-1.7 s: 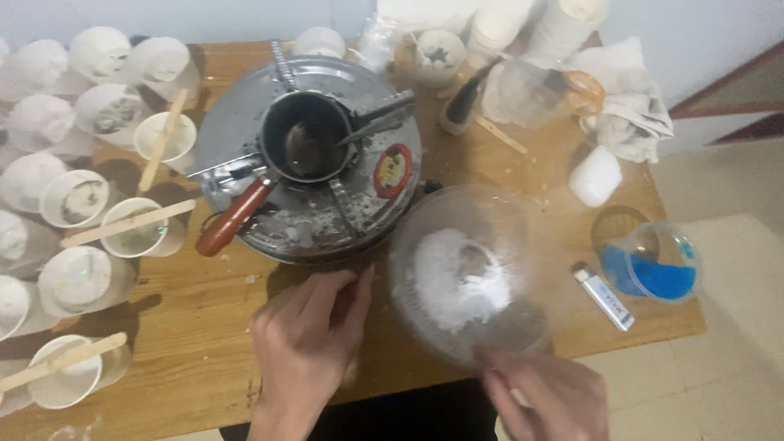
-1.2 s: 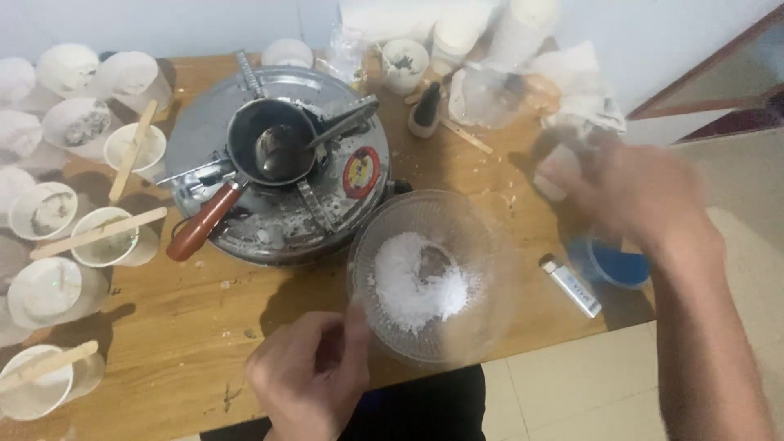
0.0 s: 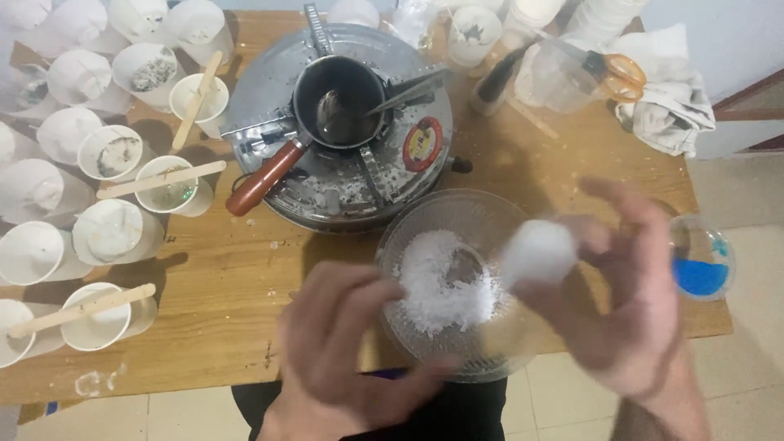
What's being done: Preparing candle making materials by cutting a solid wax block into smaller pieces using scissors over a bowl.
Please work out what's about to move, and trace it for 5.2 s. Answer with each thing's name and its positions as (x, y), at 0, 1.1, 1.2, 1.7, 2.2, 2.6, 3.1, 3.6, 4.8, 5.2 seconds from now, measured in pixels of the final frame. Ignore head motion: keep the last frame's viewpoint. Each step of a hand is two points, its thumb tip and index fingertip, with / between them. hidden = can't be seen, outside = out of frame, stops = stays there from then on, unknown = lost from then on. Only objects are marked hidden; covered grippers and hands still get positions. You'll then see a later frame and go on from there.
white wax block: (539, 255) (434, 240) (434, 239) (449, 252) (446, 252) (439, 251) stops
orange-handled scissors: (598, 66) (610, 58) (618, 48) (633, 48) (638, 104) (638, 124) (712, 22) (581, 37) (584, 160) (641, 112)
torn white paper cup: (551, 76) (551, 76) (551, 76) (551, 76) (594, 153) (583, 166) (583, 166) (583, 166) (558, 155) (607, 133)
left hand: (458, 339)/(400, 291) (444, 277)/(424, 218) (445, 276)/(427, 222) (461, 291)/(444, 238) (464, 285)/(442, 234) (455, 285)/(430, 234) (452, 288)/(425, 234) (448, 281)/(425, 229) (451, 285)/(427, 230) (452, 288)/(426, 233)
right hand: (521, 285)/(587, 188) (628, 83)/(621, 81) (640, 88)/(616, 89) (645, 78)/(670, 66) (664, 151)/(650, 145) (667, 158)/(666, 151) (641, 38)/(651, 55) (560, 85)/(555, 94) (570, 189)/(620, 203) (607, 123)/(660, 123)

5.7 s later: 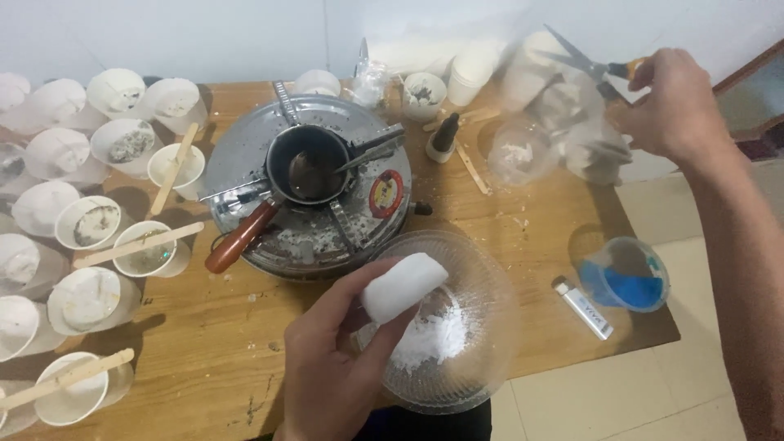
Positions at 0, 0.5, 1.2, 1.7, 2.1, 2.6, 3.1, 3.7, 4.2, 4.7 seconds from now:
white wax block: (403, 287) (418, 275) (429, 287) (430, 312) (430, 319) (425, 316) (420, 315) stops
orange-handled scissors: (600, 71) (688, 126) (572, 382) (522, 380) (501, 385) (507, 396) (495, 393) (494, 396) (500, 398) (490, 393)
torn white paper cup: (570, 108) (561, 121) stops
left hand: (414, 308)/(399, 268) (425, 299)/(414, 255) (418, 299)/(415, 270) (418, 331)/(416, 299) (419, 339)/(416, 304) (412, 335)/(412, 300) (408, 334)/(407, 301) (413, 327)/(406, 300) stops
right hand: (616, 105)/(640, 90) (651, 120)/(679, 119) (531, 411)/(554, 383) (483, 440)/(511, 361) outside/(523, 388) outside/(534, 434) outside/(533, 430) outside/(534, 439) outside outside/(537, 437)

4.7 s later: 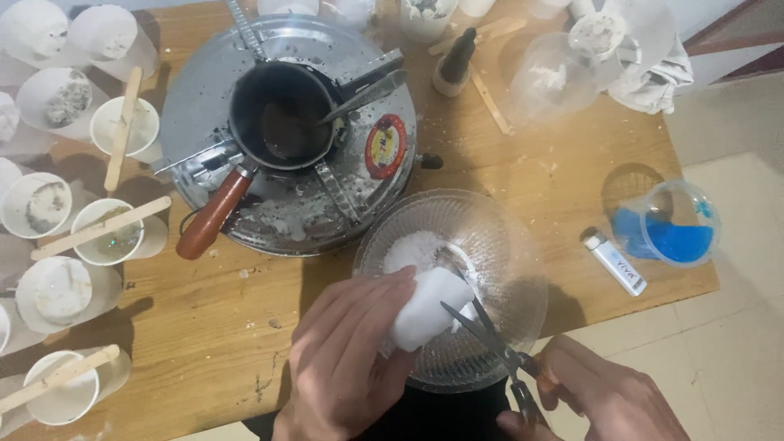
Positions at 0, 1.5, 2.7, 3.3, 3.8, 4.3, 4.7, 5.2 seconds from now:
white wax block: (431, 307) (436, 310) (439, 319) (425, 307) (442, 305) (429, 303) (433, 288) (434, 282)
orange-handled scissors: (510, 359) (509, 362) (506, 377) (509, 376) (511, 368) (508, 377) (517, 376) (511, 360)
left hand: (421, 320)/(413, 292) (432, 318)/(418, 293) (434, 335)/(422, 301) (427, 318)/(410, 290) (435, 331)/(423, 288) (420, 327)/(411, 286) (432, 318)/(413, 273) (418, 307)/(411, 269)
right hand: (497, 417)/(560, 406) (487, 434)/(512, 407) (494, 430)/(523, 432) (484, 438)/(525, 423) (483, 431)/(542, 431) (480, 435)/(511, 423) (495, 433)/(514, 413) (496, 422)/(544, 406)

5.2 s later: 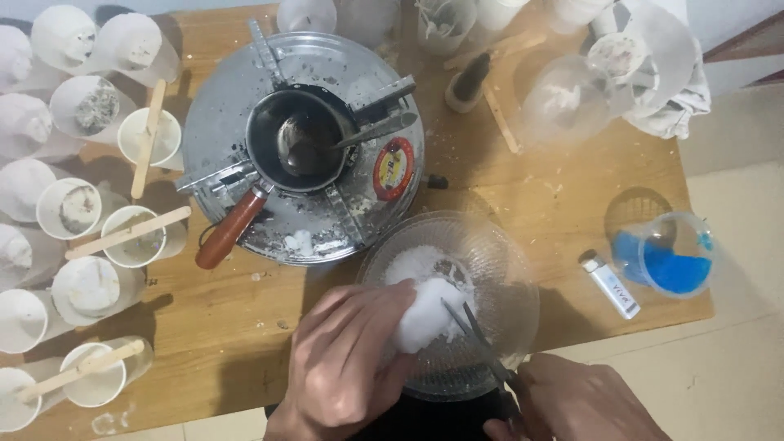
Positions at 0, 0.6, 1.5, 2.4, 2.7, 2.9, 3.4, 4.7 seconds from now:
white wax block: (430, 314) (407, 314) (412, 309) (415, 308) (433, 313) (436, 319) (425, 316) (418, 308)
left hand: (414, 336)/(410, 299) (391, 333)/(390, 297) (400, 323)/(396, 291) (398, 321)/(393, 291) (414, 336)/(411, 296) (425, 344)/(421, 302) (410, 334)/(408, 298) (399, 325)/(404, 293)
right hand: (482, 429)/(528, 417) (483, 423)/(500, 416) (486, 438)/(509, 401) outside/(535, 415) (474, 438)/(509, 379) (471, 431)/(506, 388) (473, 415)/(496, 390) (479, 412)/(500, 389)

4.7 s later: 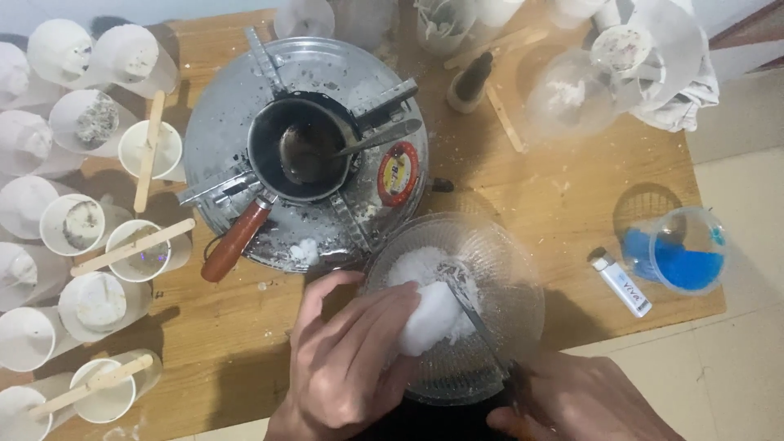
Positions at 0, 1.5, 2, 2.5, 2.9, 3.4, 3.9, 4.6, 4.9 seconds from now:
white wax block: (429, 317) (431, 307) (428, 308) (411, 299) (456, 334) (448, 297) (439, 301) (438, 309) (443, 313)
orange-handled scissors: (502, 367) (501, 357) (497, 358) (517, 345) (539, 349) (559, 360) (593, 352) (572, 352) (568, 350)
left hand: (411, 335)/(414, 302) (442, 330)/(415, 290) (441, 330)/(415, 292) (410, 319)/(394, 291) (450, 345)/(439, 300) (459, 314)/(426, 282) (439, 314)/(421, 285) (452, 335)/(430, 290) (457, 346)/(437, 293)
right hand: (491, 416)/(512, 392) (488, 409)/(505, 358) (482, 408)/(506, 359) (511, 389)/(549, 376) (527, 392)/(578, 372) (552, 411)/(623, 410) (568, 391)/(599, 365) (581, 357)/(590, 344) (597, 353)/(588, 337)

